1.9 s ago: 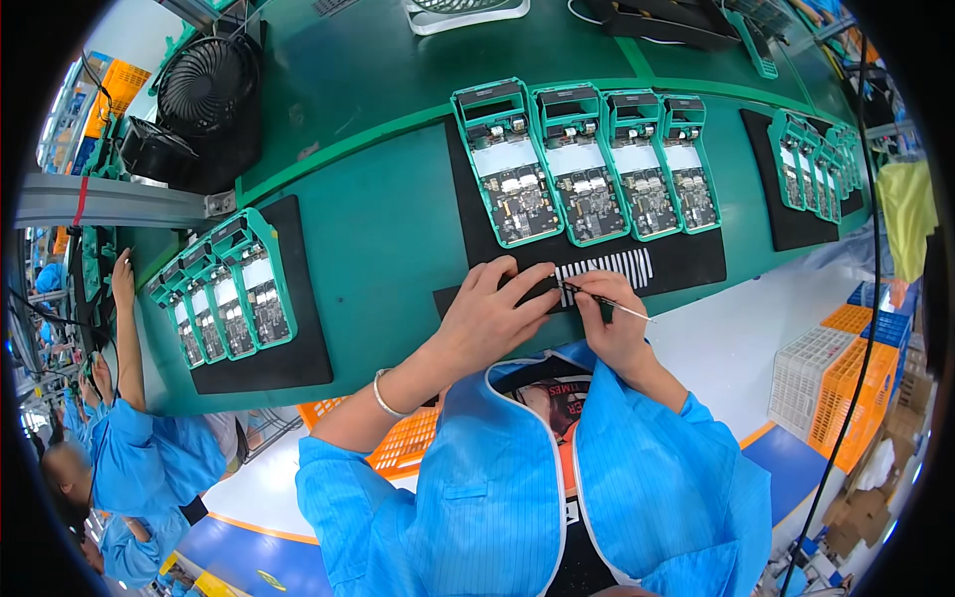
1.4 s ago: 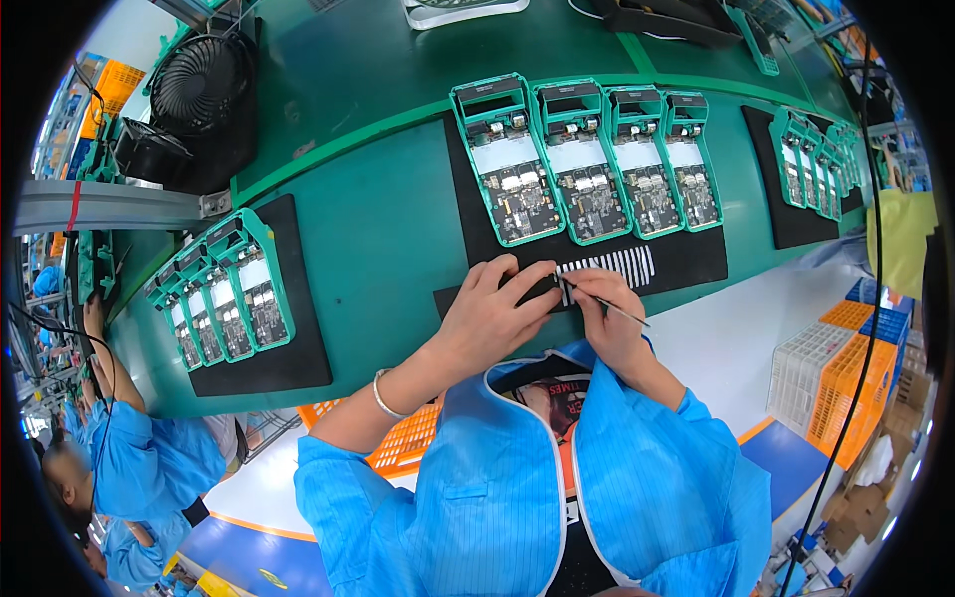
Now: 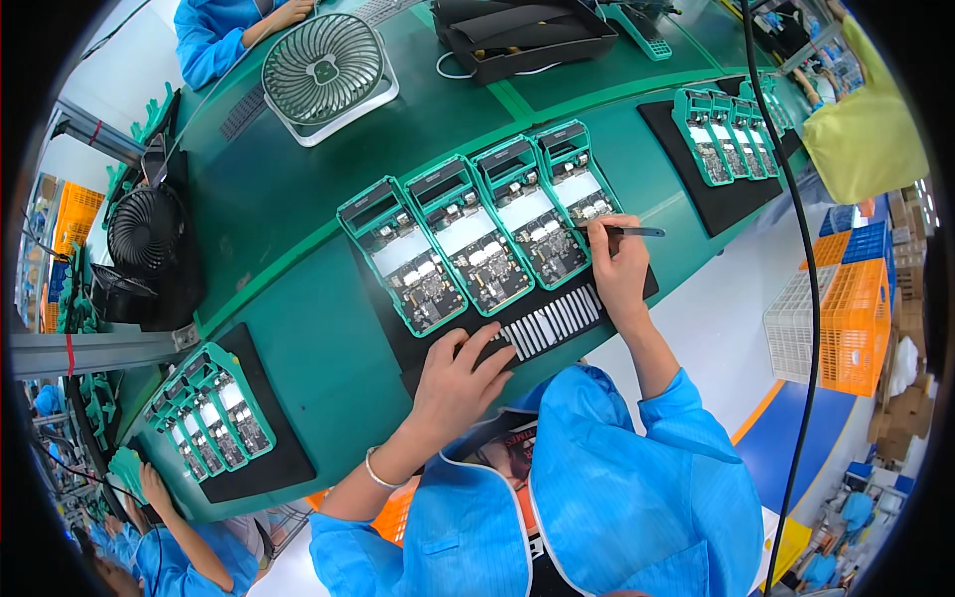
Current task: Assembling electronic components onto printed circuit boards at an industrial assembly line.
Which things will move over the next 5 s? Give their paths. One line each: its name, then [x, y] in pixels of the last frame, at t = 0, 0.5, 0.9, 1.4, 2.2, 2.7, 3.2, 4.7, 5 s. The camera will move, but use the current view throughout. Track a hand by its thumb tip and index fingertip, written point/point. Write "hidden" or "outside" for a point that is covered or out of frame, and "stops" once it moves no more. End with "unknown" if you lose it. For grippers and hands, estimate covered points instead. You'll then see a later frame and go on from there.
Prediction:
metal tweezers: [619, 230] [627, 263] [568, 335] [562, 336] [590, 329] [662, 215] [661, 209] [284, 363] [272, 361]
black strip of adhesive pads: [504, 343] [502, 343] [501, 344] [501, 343] [503, 344] [486, 361] [333, 305] [213, 255] [213, 255]
black mat with four green housings: [224, 421] [224, 421] [224, 421] [224, 421] [224, 421] [224, 421] [224, 421] [236, 390] [225, 418]
left hand: [501, 375]/[508, 350] [493, 382]/[500, 355] [495, 379]/[505, 354] [492, 377]/[506, 352] [497, 379]/[506, 353] [472, 397]/[480, 371] [319, 363]/[302, 332] [167, 429]/[172, 433] [181, 443]/[192, 443]
right hand: [590, 226]/[599, 223] [602, 257]/[604, 248] [536, 341]/[540, 330] [531, 340]/[536, 330] [561, 325]/[566, 319] [642, 208]/[642, 209] [641, 206]/[641, 204] [264, 369]/[278, 372] [258, 385]/[271, 365]

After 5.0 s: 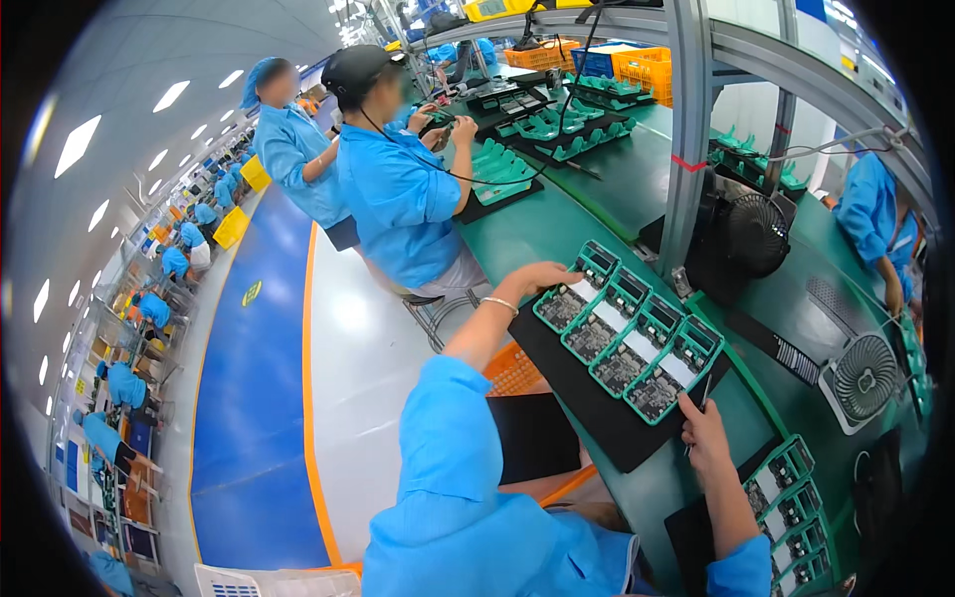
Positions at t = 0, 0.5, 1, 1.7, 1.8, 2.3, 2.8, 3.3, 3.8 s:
metal tweezers: [700, 409] [706, 442] [710, 477] [680, 422] [659, 411] [604, 401] [603, 406] [579, 405] [580, 366]
black strip of adhesive pads: [776, 346] [776, 346] [776, 346] [661, 223] [657, 225] [619, 213] [550, 349] [555, 364] [556, 367]
black mat with four green housings: [627, 340] [612, 340] [634, 359] stops
left hand: [586, 277]/[570, 279] [572, 286]/[576, 279] [615, 307]/[629, 269] [652, 235]/[660, 220] [650, 244]/[661, 224] [607, 209]/[614, 206] [534, 328]/[553, 329] [535, 351]/[548, 343] [535, 343]/[553, 342]
right hand: [681, 395]/[693, 405] [704, 408]/[712, 403] [694, 460]/[714, 467] [673, 420]/[678, 410] [656, 409]/[656, 397] [600, 404]/[604, 389] [600, 396]/[597, 388] [572, 400]/[585, 396] [564, 355]/[573, 354]

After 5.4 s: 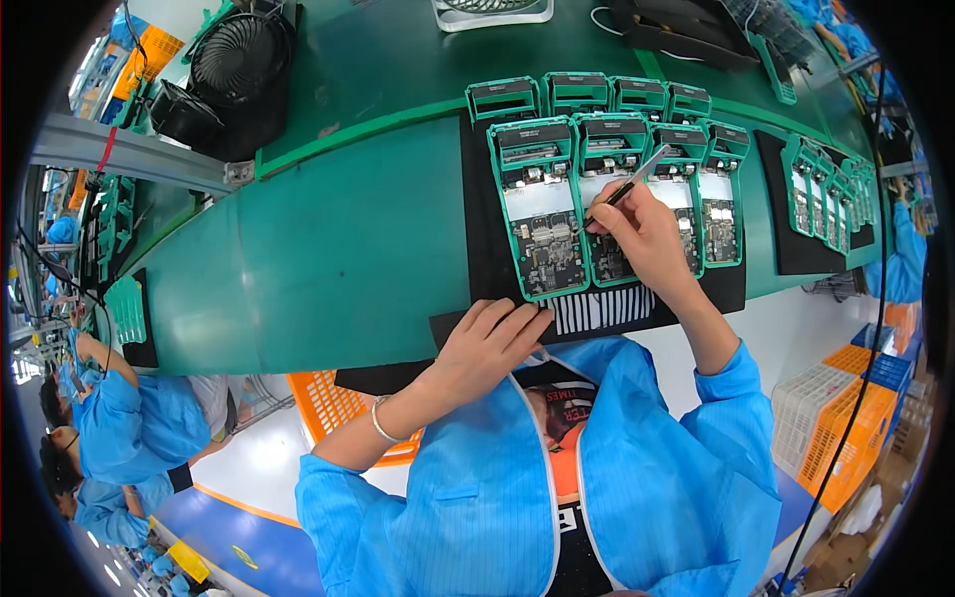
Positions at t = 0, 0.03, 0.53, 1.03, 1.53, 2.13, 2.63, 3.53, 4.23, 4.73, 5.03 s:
metal tweezers: [627, 187] [626, 187] [623, 193] [603, 291] [611, 317] [653, 269] [691, 188] [712, 231] [609, 329] [605, 349] [630, 325]
left hand: [528, 348]/[544, 314] [528, 348]/[544, 314] [525, 352]/[538, 322] [516, 352]/[534, 323] [512, 352]/[537, 325] [512, 354]/[543, 328] [511, 359]/[539, 333] [517, 355]/[535, 329] [510, 351]/[542, 328] stops
right hand: [598, 208]/[600, 202] [597, 208]/[599, 202] [594, 215]/[594, 203] [571, 310]/[575, 294] [570, 326]/[576, 316] [620, 277]/[624, 267] [664, 201]/[662, 199] [657, 242]/[661, 229] [570, 331]/[582, 316] [567, 345]/[575, 333] [594, 322]/[607, 314]

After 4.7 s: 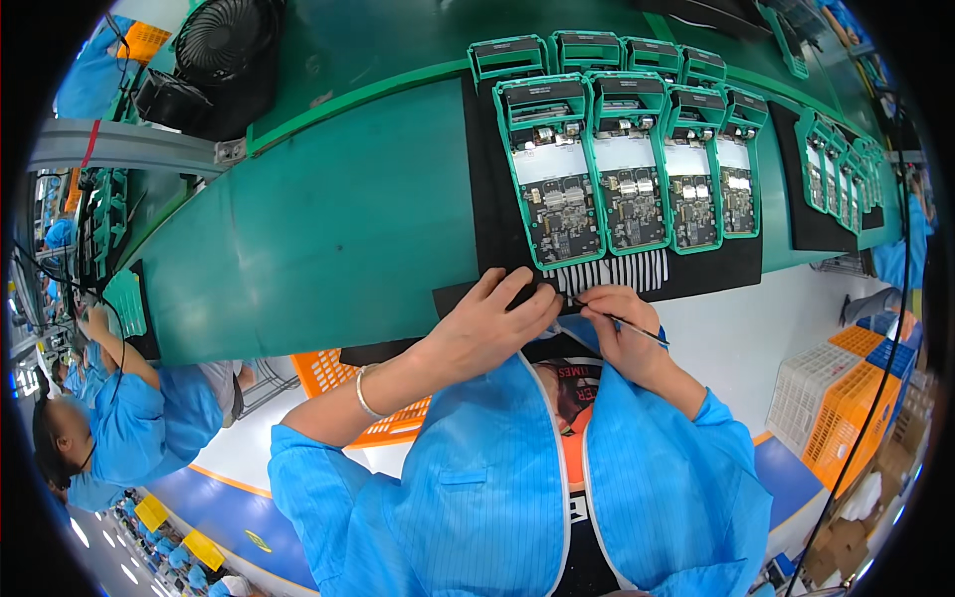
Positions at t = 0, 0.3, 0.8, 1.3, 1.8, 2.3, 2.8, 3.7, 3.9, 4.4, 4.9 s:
metal tweezers: [621, 321] [646, 296] [765, 223] [760, 220] [774, 245] [631, 310] [654, 290] [787, 217] [787, 217] [802, 211] hidden
black strip of adhesive pads: [551, 285] [555, 287] [559, 284] [557, 285] [555, 285] [554, 286] [556, 287] [343, 79] [357, 72] stops
black mat with four green housings: [636, 181] [636, 181] [636, 181] [636, 181] [636, 181] [636, 181] [636, 181] [636, 181] [636, 181] [642, 180] [692, 231]
right hand: [581, 315]/[589, 303] [609, 292]/[623, 284] [738, 209]/[742, 206] [730, 209]/[735, 204] [744, 229]/[752, 219] [588, 310]/[602, 296] [613, 291]/[627, 282] [767, 204]/[766, 201] [765, 203]/[766, 200] [786, 199]/[780, 195] [795, 215]/[789, 211]

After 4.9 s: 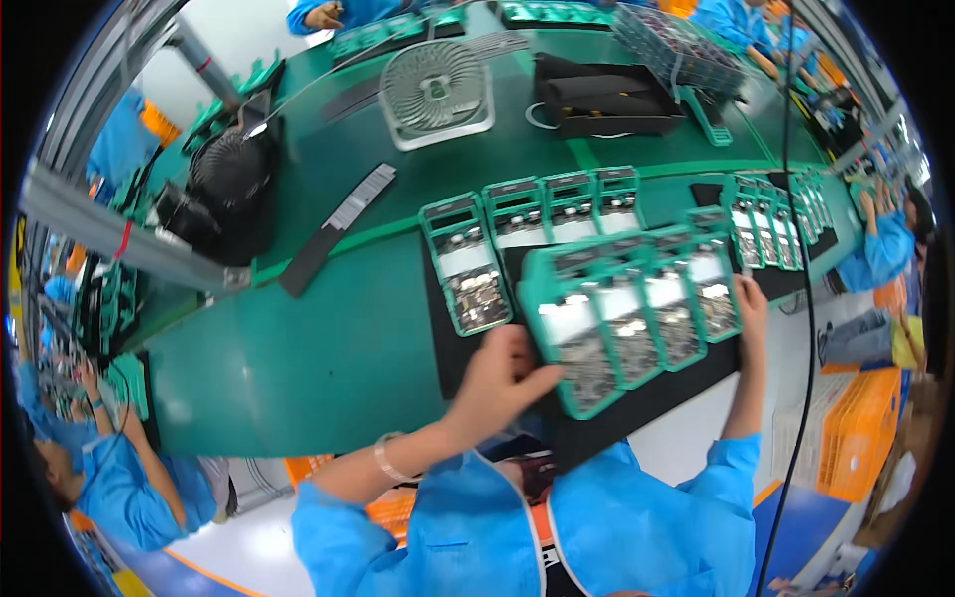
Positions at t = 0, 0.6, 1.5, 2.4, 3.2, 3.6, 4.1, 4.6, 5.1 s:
metal tweezers: hidden hidden [741, 321] [728, 352] [447, 338] [455, 325] [498, 310] [589, 267] hidden
black mat with four green housings: [639, 328] [667, 336] [574, 302] [592, 296] [586, 326] [578, 324] [592, 318] [656, 263] [656, 263]
black mat with four green housings: [530, 239] [530, 239] [561, 192] [575, 189] [535, 211] [528, 210] [533, 211] [621, 194] hidden
black mat with four green housings: [761, 227] [761, 227] [760, 248] [762, 242] [762, 242] [762, 242] [762, 242] [762, 242] hidden
left hand: [555, 373]/[528, 342] [581, 364]/[555, 335] [441, 353]/[433, 309] [442, 361]/[447, 316] [382, 347]/[390, 315] [364, 358]/[372, 331] [298, 374]/[302, 351] [308, 356]/[313, 336] [316, 361]/[322, 336]
right hand: [734, 281]/[730, 280] [762, 303]/[756, 300] [737, 322]/[743, 320] [721, 352]/[728, 352] [455, 342]/[455, 325] [462, 333]/[462, 324] [503, 322]/[497, 306] [598, 287]/[601, 271] [695, 275]/[705, 269]

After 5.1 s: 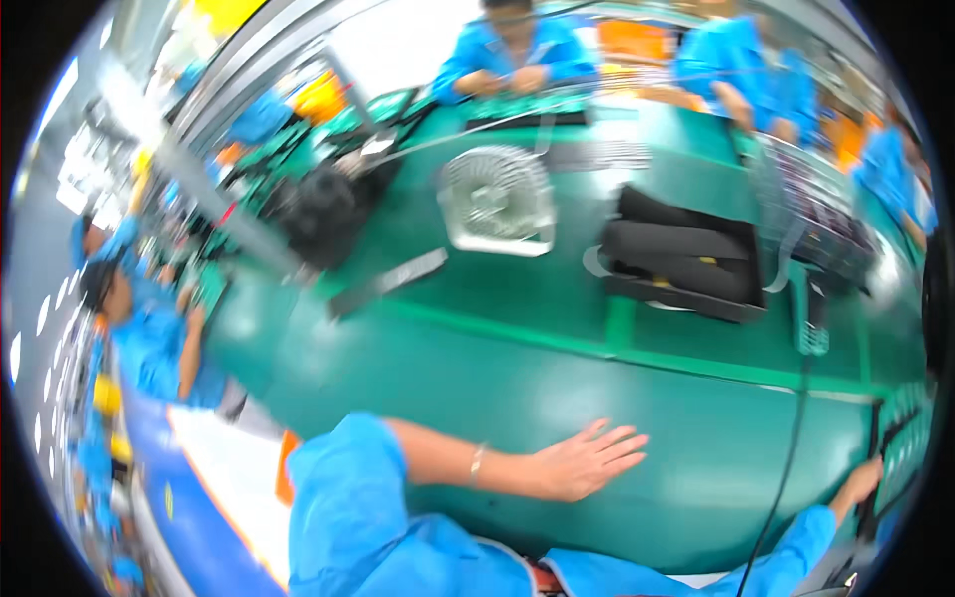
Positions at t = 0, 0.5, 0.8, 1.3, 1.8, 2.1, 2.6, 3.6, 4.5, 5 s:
metal tweezers: hidden hidden hidden [503, 404] [414, 307] [409, 323] [411, 330] stops
left hand: [609, 480]/[645, 456] [632, 472]/[655, 450] [648, 473]/[660, 453] [493, 482]/[504, 477] [388, 294]/[407, 288] [392, 301]/[405, 298] [395, 304]/[406, 303] [403, 311]/[412, 311] [298, 328]/[304, 319] [112, 433]/[100, 443]
right hand: [890, 482]/[895, 479] [841, 444]/[853, 441] [770, 406]/[785, 393] [504, 402]/[501, 392] [425, 322]/[427, 307] [419, 334]/[414, 335] stops

